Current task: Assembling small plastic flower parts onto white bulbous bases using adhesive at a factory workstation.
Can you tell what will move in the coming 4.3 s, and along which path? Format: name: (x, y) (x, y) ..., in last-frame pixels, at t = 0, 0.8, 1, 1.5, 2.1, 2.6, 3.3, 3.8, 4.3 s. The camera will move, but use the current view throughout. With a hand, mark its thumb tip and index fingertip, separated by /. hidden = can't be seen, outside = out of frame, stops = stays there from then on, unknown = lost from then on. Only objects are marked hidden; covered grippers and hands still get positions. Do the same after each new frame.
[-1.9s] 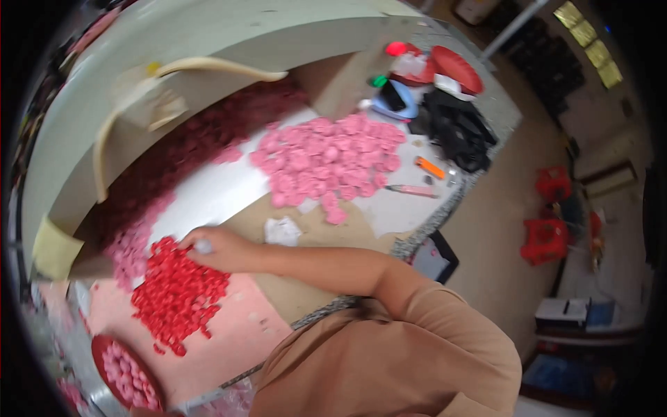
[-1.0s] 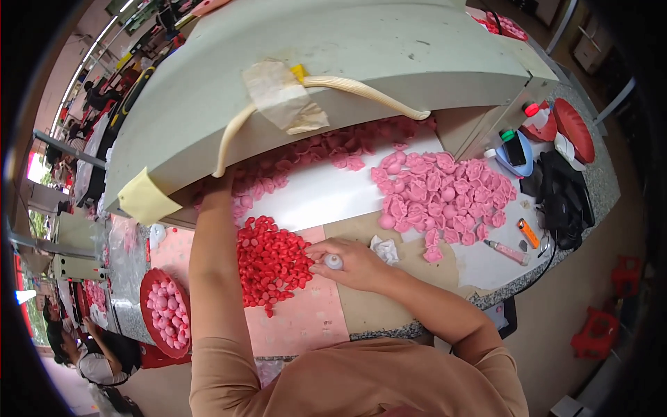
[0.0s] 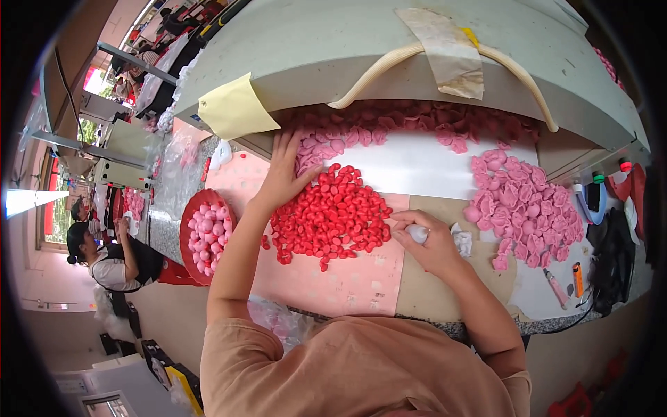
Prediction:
small translucent glue bottle: (417, 234) (422, 231) (418, 232) (416, 231) (417, 233) (420, 232) (419, 225) (442, 221) (425, 228)
pink plastic petal piece: hidden hidden hidden hidden hidden hidden (385, 226) (326, 189) (362, 201)
long heap of pink plastic petals: (386, 125) (443, 121) (446, 123) (461, 118) (438, 117) (430, 118) (405, 111) stops
left hand: (318, 169)/(298, 128) (404, 135)/(405, 111) (376, 115)/(381, 100) (406, 112)/(406, 82) (391, 76)/(372, 40) (368, 114)/(365, 111) (393, 232)/(391, 199) (329, 191)/(338, 170) (366, 205)/(372, 195)
right hand: (397, 236)/(394, 218) (402, 233)/(400, 216) (400, 233)/(397, 217) (395, 235)/(395, 217) (395, 237)/(394, 220) (399, 234)/(397, 220) (399, 220)/(396, 209) (416, 218)/(417, 212) (409, 225)/(413, 215)

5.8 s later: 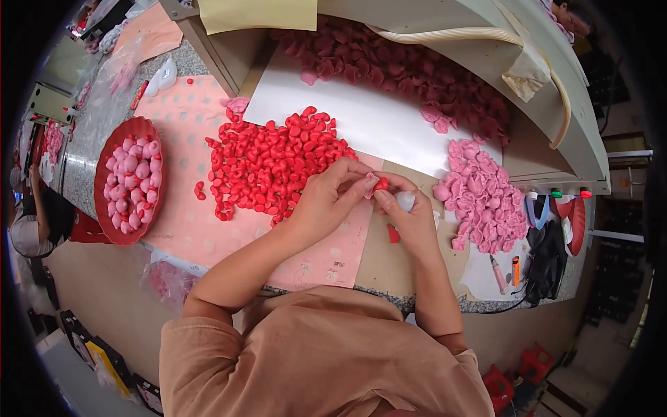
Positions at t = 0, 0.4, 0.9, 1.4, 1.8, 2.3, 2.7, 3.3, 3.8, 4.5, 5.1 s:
small translucent glue bottle: (405, 200) (406, 199) (399, 202) (400, 203) (397, 200) (410, 205) (425, 187) (438, 206) (428, 206) stops
pink plastic petal piece: (371, 183) (373, 180) (373, 182) (375, 189) (374, 183) (358, 162) (360, 177) (372, 198) stops
small red plastic piece: (381, 183) (384, 183) (381, 184) (381, 192) (380, 188) (361, 175) (347, 183) (362, 194) stops
left hand: (367, 183)/(372, 167) (369, 186)/(373, 172) (367, 184)/(375, 168) (369, 189)/(382, 180) (370, 188)/(382, 178) (351, 170)/(361, 145) (335, 159)/(364, 154) (355, 176)/(379, 180) stops
right hand: (380, 193)/(378, 178) (381, 191)/(378, 180) (377, 191)/(374, 182) (374, 197)/(368, 187) (378, 193)/(367, 185) (395, 190)/(385, 185) (410, 192)/(414, 180) (432, 206)/(443, 197) (419, 206)/(432, 199) (414, 207)/(429, 198) (410, 211)/(428, 200)

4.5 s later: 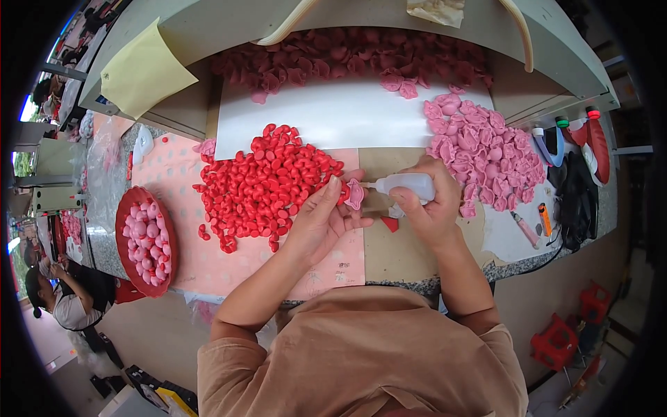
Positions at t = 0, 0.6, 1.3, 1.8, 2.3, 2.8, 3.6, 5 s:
pink plastic petal piece: (354, 193) (354, 191) (354, 191) (353, 187) (351, 183) (350, 176) (347, 170) (347, 170)
left hand: (330, 178)/(359, 174) (328, 175)/(360, 174) (329, 176)/(359, 174) (328, 177)/(357, 170) (326, 177)/(351, 164) (328, 177)/(345, 159) (328, 177)/(340, 156) (333, 181)/(341, 155)
right hand: (391, 192)/(408, 176) (388, 197)/(406, 179) (385, 196)/(405, 178) (383, 199)/(403, 180) (383, 200)/(405, 181) (380, 201)/(404, 180) (385, 198)/(408, 179) (381, 202)/(403, 181)

